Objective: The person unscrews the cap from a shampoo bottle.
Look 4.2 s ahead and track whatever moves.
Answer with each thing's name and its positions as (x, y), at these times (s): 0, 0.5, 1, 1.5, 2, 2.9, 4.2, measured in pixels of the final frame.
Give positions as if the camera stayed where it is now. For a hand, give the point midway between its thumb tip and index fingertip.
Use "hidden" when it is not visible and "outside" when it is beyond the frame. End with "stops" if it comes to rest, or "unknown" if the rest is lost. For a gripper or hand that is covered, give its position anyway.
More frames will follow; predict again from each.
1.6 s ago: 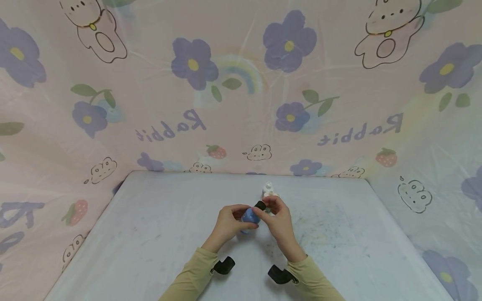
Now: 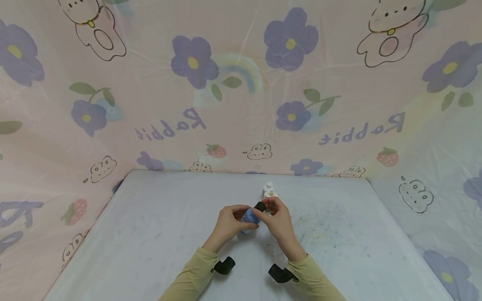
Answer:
black bottle cap: (260, 207) (259, 207) (259, 207) (258, 207) (259, 206) (259, 206) (279, 205)
right hand: (259, 207) (258, 209) (259, 207) (257, 205) (259, 206) (260, 205) (278, 207)

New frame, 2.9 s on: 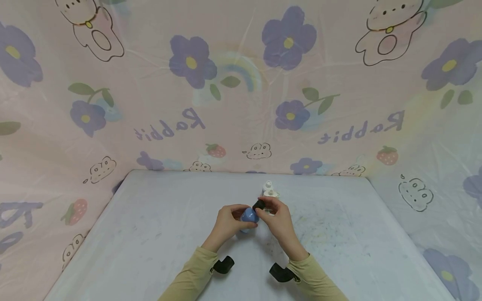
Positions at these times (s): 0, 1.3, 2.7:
blue shampoo bottle: (249, 220) (250, 218) (268, 218)
black bottle cap: (258, 206) (278, 205) (287, 220)
left hand: (257, 217) (257, 215) (273, 217)
right hand: (259, 205) (278, 206) (288, 221)

